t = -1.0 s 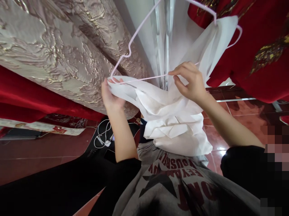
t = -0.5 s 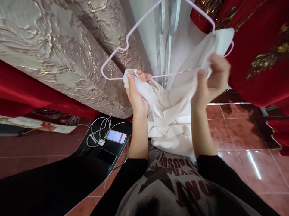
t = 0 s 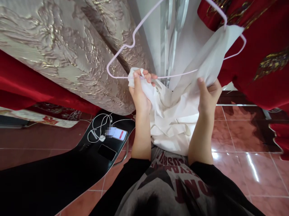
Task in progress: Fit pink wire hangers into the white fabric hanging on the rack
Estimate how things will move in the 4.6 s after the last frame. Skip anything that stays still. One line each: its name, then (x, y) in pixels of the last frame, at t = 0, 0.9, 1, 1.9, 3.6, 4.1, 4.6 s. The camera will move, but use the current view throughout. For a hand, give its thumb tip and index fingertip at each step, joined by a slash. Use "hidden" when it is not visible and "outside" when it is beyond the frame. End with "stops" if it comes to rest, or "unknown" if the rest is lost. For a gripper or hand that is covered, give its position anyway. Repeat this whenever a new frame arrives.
pink wire hanger: (176, 75) (175, 73) (174, 73) (175, 74) hidden (179, 66) (176, 63)
left hand: (133, 68)/(145, 75) (130, 66)/(141, 72) (130, 64)/(140, 71) (142, 69)/(150, 72) unknown
right hand: (201, 78)/(201, 79) (218, 64)/(213, 77) (222, 63)/(215, 76) (181, 71)/(176, 69) unknown

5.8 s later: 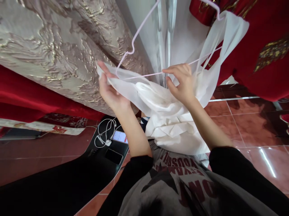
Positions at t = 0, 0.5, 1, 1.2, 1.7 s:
left hand: (101, 63)/(103, 60) (117, 74)/(138, 79) (119, 73)/(138, 82) stops
right hand: (167, 78)/(163, 73) (202, 67)/(227, 48) (201, 72)/(199, 72) (204, 72)/(200, 73) (261, 8)/(255, 6)

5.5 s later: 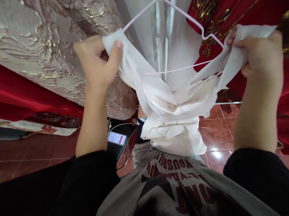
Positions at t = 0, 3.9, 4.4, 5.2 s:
pink wire hanger: (174, 70) (170, 74) (170, 76) (172, 78)
white sleeveless dress: (174, 111) hidden (167, 113) (169, 115)
right hand: (235, 48)/(237, 37) (166, 81)/(162, 77) (161, 81)/(160, 80) (163, 81)/(162, 82)

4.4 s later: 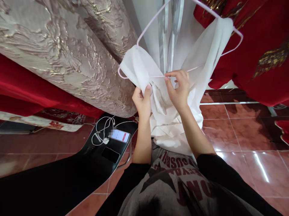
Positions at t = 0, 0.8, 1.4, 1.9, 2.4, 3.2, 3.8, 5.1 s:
pink wire hanger: (176, 73) (178, 75) (173, 74) (174, 75) (174, 74) (179, 74) (180, 75) (180, 68)
white sleeveless dress: (172, 111) (174, 114) (175, 112) (176, 112) (180, 110) (178, 113) (170, 115) (178, 112)
left hand: (150, 85)/(149, 83) (105, 69)/(101, 62) (144, 74)/(147, 79) (141, 74)/(146, 78) (141, 73)/(146, 78) (142, 73)/(147, 78) (149, 81)/(149, 80) (135, 34)/(117, 52)
right hand: (167, 78)/(166, 78) (169, 78)/(168, 80) (207, 75)/(225, 63) (208, 73)/(204, 81) outside/(254, 20) (281, 65)/outside (184, 69)/(183, 67) (236, 54)/(235, 58)

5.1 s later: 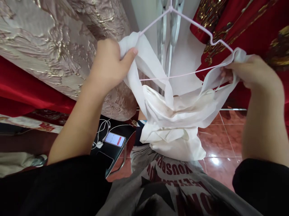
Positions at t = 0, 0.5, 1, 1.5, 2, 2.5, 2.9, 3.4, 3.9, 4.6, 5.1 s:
pink wire hanger: (176, 76) (176, 76) (175, 77) (171, 73) (169, 81) (170, 80) (169, 79) (172, 81) (171, 80) (166, 82) (168, 83)
left hand: (136, 45)/(117, 60) (136, 44)/(120, 63) (141, 55)/(119, 63) (131, 72)/(118, 59) (146, 85)/(145, 85) (148, 86)/(143, 85) (154, 87)/(151, 83) (108, 54)/(115, 53) (118, 87)/(112, 80) (136, 84)/(135, 84) (136, 84)/(137, 84)
right hand: (227, 66)/(226, 70) (232, 38)/(237, 48) (245, 29)/(245, 36) (169, 80)/(166, 74) (172, 84)/(168, 82) (173, 84)/(168, 82) (172, 84)/(168, 82) (175, 82)/(172, 83) (172, 83)/(171, 84) (188, 89)/(216, 71) (203, 84)/(204, 83)

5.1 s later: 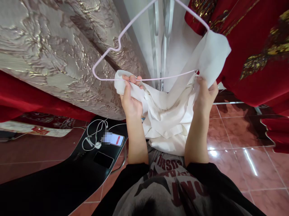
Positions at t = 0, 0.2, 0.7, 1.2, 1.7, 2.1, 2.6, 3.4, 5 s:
pink wire hanger: (163, 78) (164, 77) (163, 78) (163, 77) (170, 76) (169, 80) (171, 79) (182, 69) (174, 71)
white sleeveless dress: (168, 112) (169, 112) (169, 112) (171, 111) (170, 114) (166, 118) (160, 119) (173, 112) (171, 111)
left hand: (128, 80)/(130, 80) (128, 80)/(131, 82) (127, 80)/(131, 80) (127, 80)/(126, 81) (131, 79)/(130, 80) (134, 83)/(134, 81) (101, 49)/(119, 47) (128, 53)/(113, 67) (129, 29)/(116, 59)
right hand: (200, 78)/(201, 76) (202, 80)/(205, 77) (199, 77)/(194, 76) (239, 13)/(229, 24) (240, 68)/(240, 54) (173, 75)/(172, 75) (172, 77)/(172, 76) (239, 56)/(250, 34) outside/(241, 33)

